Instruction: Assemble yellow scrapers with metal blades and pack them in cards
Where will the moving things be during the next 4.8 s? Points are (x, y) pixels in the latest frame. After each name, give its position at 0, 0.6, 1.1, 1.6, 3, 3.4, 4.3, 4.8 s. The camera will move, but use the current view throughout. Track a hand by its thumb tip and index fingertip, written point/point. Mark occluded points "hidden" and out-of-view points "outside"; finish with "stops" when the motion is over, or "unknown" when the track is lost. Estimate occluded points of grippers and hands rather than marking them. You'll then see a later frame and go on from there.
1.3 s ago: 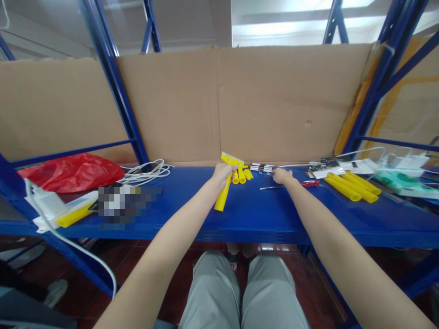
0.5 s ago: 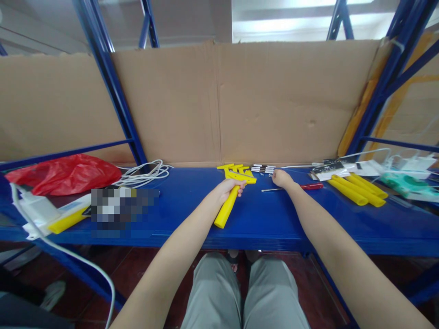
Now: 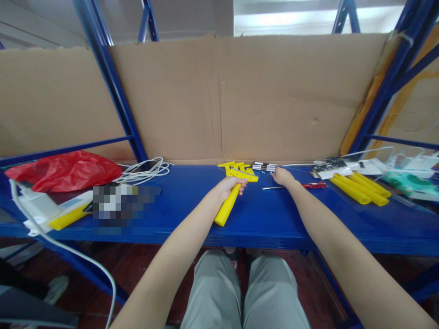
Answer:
right hand: (272, 174)/(274, 172) (271, 174)/(273, 172) (276, 178)/(272, 176) (250, 173)/(251, 175) (248, 179)/(249, 181) (248, 179)/(248, 180) stops

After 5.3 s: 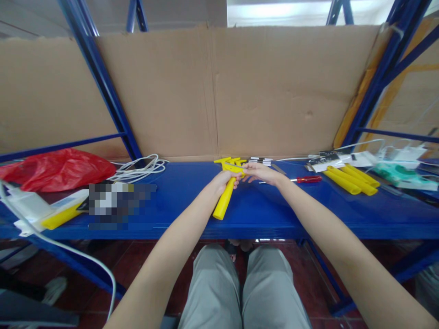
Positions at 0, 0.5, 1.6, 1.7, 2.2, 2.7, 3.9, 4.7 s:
yellow scraper: (227, 190) (229, 190) (211, 186) (211, 186) (211, 186) (211, 186) (209, 190) (209, 190)
red-handled screwdriver: (293, 180) (293, 180) (260, 150) (256, 164) (252, 169) (252, 169) (250, 176) (250, 176)
left hand: (241, 175)/(240, 173) (241, 176)/(241, 173) (222, 169)/(221, 169) (223, 170)/(221, 169) (221, 171)/(219, 171) (223, 171)/(219, 170) (221, 178)/(222, 179) (221, 179)/(223, 179)
right hand: (241, 172)/(240, 172) (260, 164)/(260, 165) (271, 158)/(270, 159) (266, 167)/(266, 167) (265, 173)/(264, 172) (266, 172)/(264, 171) (263, 177)/(262, 175) (264, 177)/(264, 175)

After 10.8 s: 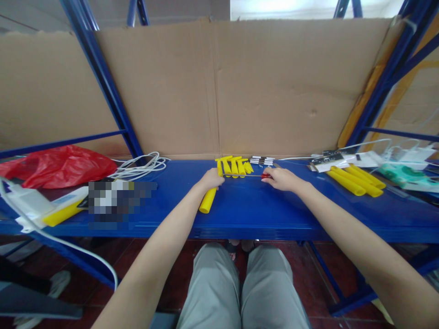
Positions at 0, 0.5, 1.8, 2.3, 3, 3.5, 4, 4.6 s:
red-handled screwdriver: (252, 176) (252, 176) (253, 176) (252, 177) (252, 177) (258, 178) (267, 176) (266, 176)
left hand: (220, 181)/(224, 180) (220, 181)/(223, 180) (220, 181)/(223, 180) (220, 181)/(223, 180) (220, 181)/(224, 180) (221, 181)/(224, 181) (225, 178)/(226, 178) (230, 179)/(227, 166)
right hand: (263, 178)/(265, 178) (263, 180)/(264, 177) (262, 180)/(263, 177) (262, 180)/(264, 180) (263, 179)/(263, 179) (268, 179)/(267, 180) stops

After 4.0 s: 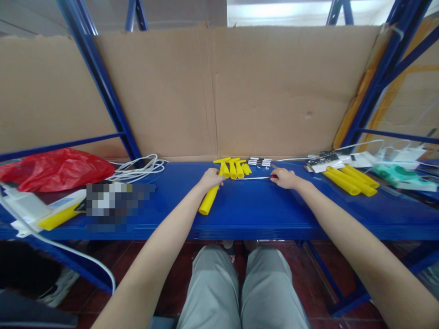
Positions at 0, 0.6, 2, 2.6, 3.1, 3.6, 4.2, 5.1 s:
yellow scraper: (213, 191) (217, 188) (220, 191) stops
left hand: (223, 179)/(224, 179) (229, 181)/(226, 168) (230, 180)/(229, 170) (231, 180)/(230, 169) (233, 180)/(231, 169) (233, 181)/(233, 169) (233, 181)/(234, 170) (232, 181)/(237, 169)
right hand: (271, 178)/(269, 178) (268, 179)/(265, 174) (262, 170)/(260, 172) (263, 174)/(262, 176) (244, 172)/(246, 174) (242, 174)/(243, 177) (242, 175)/(242, 178) (242, 175)/(240, 169)

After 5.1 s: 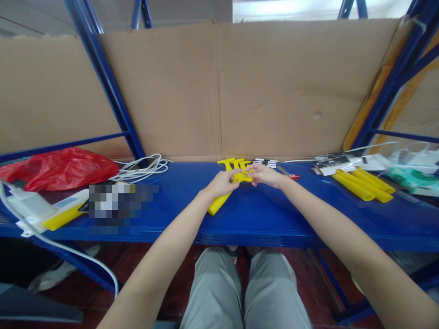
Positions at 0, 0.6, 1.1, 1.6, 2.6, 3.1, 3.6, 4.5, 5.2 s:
left hand: (237, 183)/(242, 171) (240, 186)/(247, 175) (243, 184)/(248, 168) (244, 174)/(236, 161) (247, 180)/(242, 165) (248, 181)/(243, 168) (248, 180)/(243, 167) (245, 176)/(245, 165) (246, 176)/(246, 165)
right hand: (247, 177)/(245, 171) (248, 174)/(246, 169) (250, 163)/(250, 163) unknown

